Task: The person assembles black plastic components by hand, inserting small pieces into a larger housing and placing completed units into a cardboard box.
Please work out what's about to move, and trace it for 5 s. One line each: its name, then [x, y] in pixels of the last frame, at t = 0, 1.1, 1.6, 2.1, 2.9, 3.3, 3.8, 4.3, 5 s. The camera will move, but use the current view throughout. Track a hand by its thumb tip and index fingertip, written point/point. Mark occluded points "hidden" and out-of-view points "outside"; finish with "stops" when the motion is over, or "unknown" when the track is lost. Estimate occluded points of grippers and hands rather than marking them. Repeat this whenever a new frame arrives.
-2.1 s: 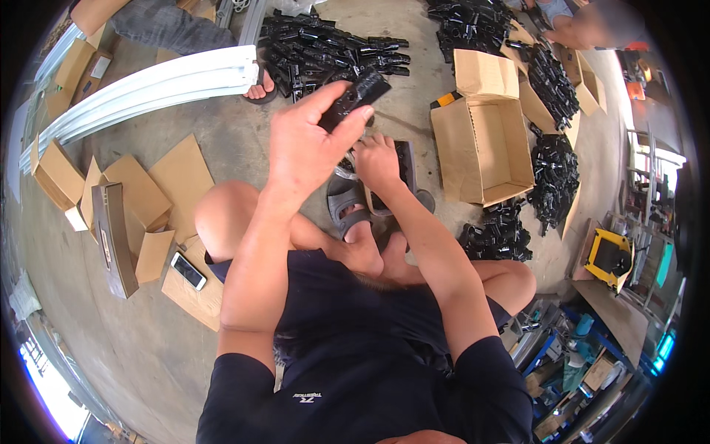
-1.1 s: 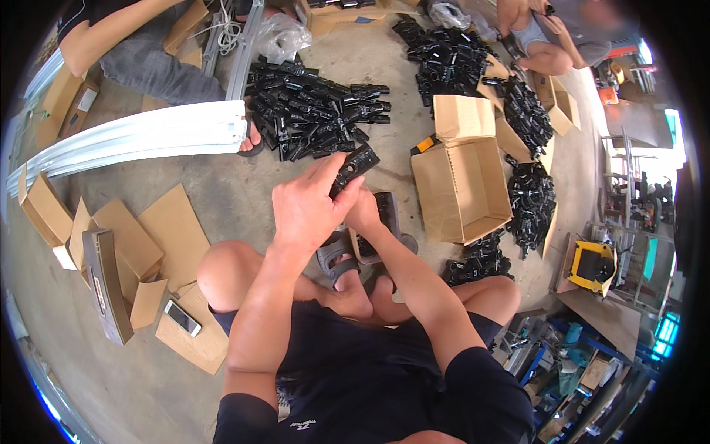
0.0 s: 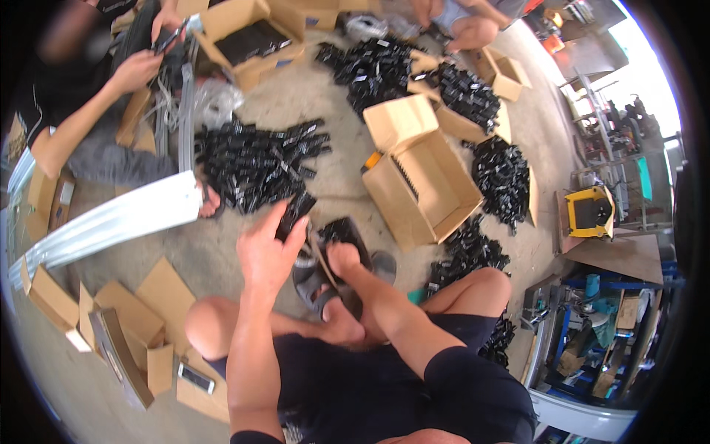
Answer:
black T-shaped pipe connector: [293, 216] [322, 228] [327, 239] [328, 239] [342, 252] [337, 258] [322, 250] [328, 245] [332, 239]
small black bolt: hidden hidden hidden hidden hidden [382, 234] [353, 233] [348, 234] hidden
left hand: [303, 221]/[286, 205] [325, 241]/[310, 223] [333, 250]/[321, 231] [337, 250]/[323, 231] [348, 262]/[341, 244] [332, 250]/[326, 241] [309, 241]/[309, 236] [324, 246]/[313, 238] [337, 248]/[328, 236]
right hand: [332, 251]/[334, 250] [349, 240]/[351, 232] [338, 245]/[338, 237] [362, 235]/[361, 211] [360, 248]/[352, 230] [382, 231]/[376, 218] [370, 240]/[366, 228] [352, 243]/[353, 226] [351, 244]/[352, 230]

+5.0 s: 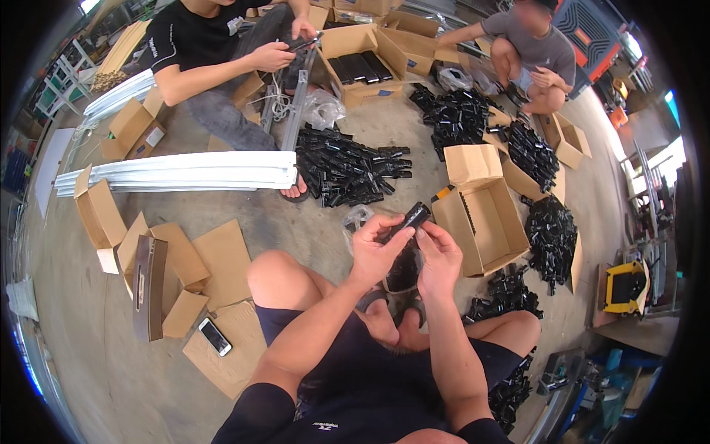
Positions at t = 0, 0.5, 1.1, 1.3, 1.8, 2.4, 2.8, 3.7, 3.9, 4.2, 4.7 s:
black T-shaped pipe connector: [406, 225] [410, 224] [413, 227] [411, 227] [410, 226] [413, 227] [413, 230] [418, 237] stops
left hand: [408, 232]/[404, 221] [412, 231]/[408, 221] [411, 233]/[407, 225] [410, 233]/[406, 224] [412, 231]/[407, 221] [412, 233]/[408, 224] [412, 235]/[408, 228] [415, 242]/[412, 234] stops
right hand: [419, 233]/[422, 223] [424, 232]/[421, 228] [425, 234]/[422, 227] [425, 233]/[422, 228] [424, 233]/[423, 225] [425, 234]/[422, 230] [425, 238]/[422, 234] [428, 244]/[425, 241] stops

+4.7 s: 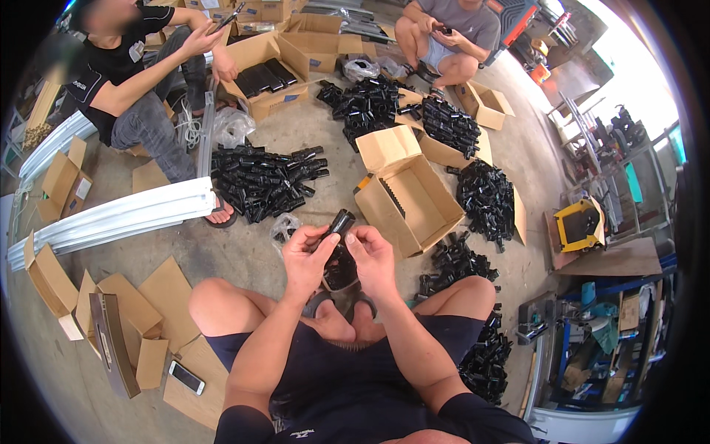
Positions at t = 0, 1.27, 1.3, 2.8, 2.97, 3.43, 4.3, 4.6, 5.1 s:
black T-shaped pipe connector: [337, 230] [334, 232] [335, 231] [352, 260] [351, 264] [358, 264] [366, 264] stops
left hand: [333, 236]/[329, 231] [330, 232]/[325, 227] [330, 232]/[326, 227] [355, 257]/[358, 247] [352, 261]/[357, 251] [361, 267]/[363, 258] [371, 266]/[368, 259] [372, 271]/[371, 264] [367, 257]/[370, 249]
right hand: [349, 237]/[348, 238] [349, 236]/[349, 232] [349, 236]/[349, 230] [365, 274]/[364, 252] [364, 279]/[361, 258] [371, 270]/[371, 251] [378, 252]/[375, 246] [373, 260]/[372, 251] [381, 244]/[376, 238]

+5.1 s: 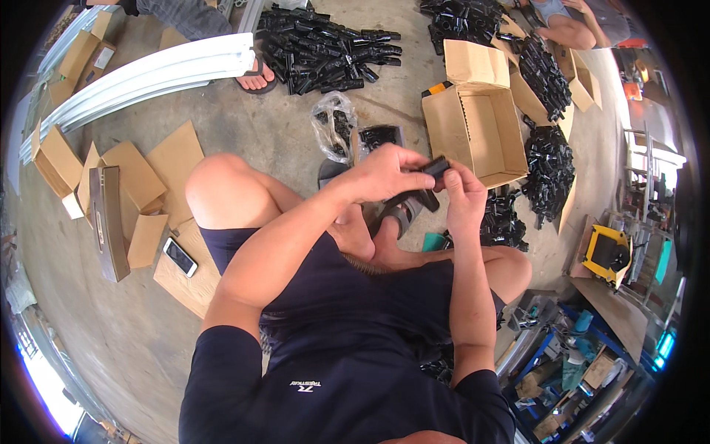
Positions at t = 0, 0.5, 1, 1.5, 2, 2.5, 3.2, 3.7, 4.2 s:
black T-shaped pipe connector: [419, 186] [317, 65] [323, 44] [332, 55] [367, 95] [382, 108] stops
left hand: [428, 178]/[432, 168] [297, 46]/[322, 51] [287, 29]/[326, 17] [322, 39]/[338, 34] [372, 107]/[365, 86] [378, 119]/[374, 101] [372, 124]/[370, 109] [373, 121]/[372, 107] [367, 117]/[367, 113]
right hand: [447, 168]/[442, 158] [350, 153]/[353, 149] [328, 148]/[330, 146] [368, 136]/[370, 136] [369, 145]/[372, 144] [393, 114]/[391, 113] [389, 117]/[393, 115] [380, 116]/[382, 109] [384, 124]/[384, 112]

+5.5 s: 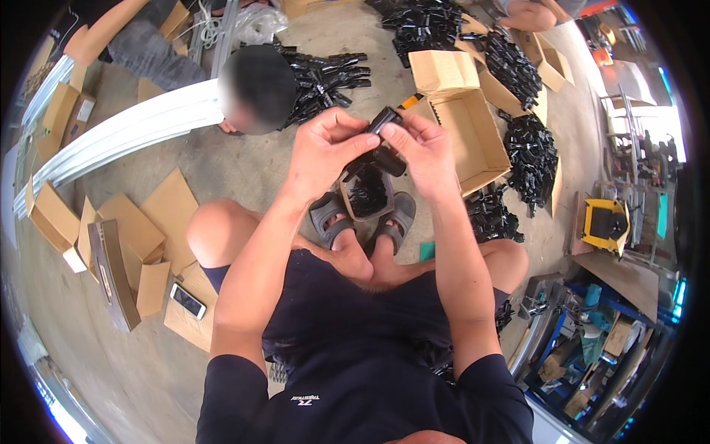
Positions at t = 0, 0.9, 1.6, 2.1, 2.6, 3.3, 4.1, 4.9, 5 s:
black T-shaped pipe connector: [374, 144] [320, 99] [329, 122] [394, 183] [416, 191] [412, 203] stops
small black bolt: hidden hidden hidden [426, 173] [441, 191] [423, 201] [430, 212] [423, 206] [421, 205]
left hand: [370, 139]/[366, 127] [311, 87]/[306, 90] [326, 102]/[318, 106] [382, 169]/[376, 166] [406, 189]/[403, 182] [406, 208]/[402, 198] [391, 213]/[389, 204] [403, 213]/[398, 203] [400, 212]/[396, 203]
right hand: [388, 127]/[384, 117] [310, 178]/[312, 171] [371, 160]/[366, 155] [428, 177]/[426, 168] [443, 196]/[444, 185] [426, 205]/[425, 202] [432, 222]/[434, 216] [427, 214]/[424, 208] [425, 211]/[423, 206]

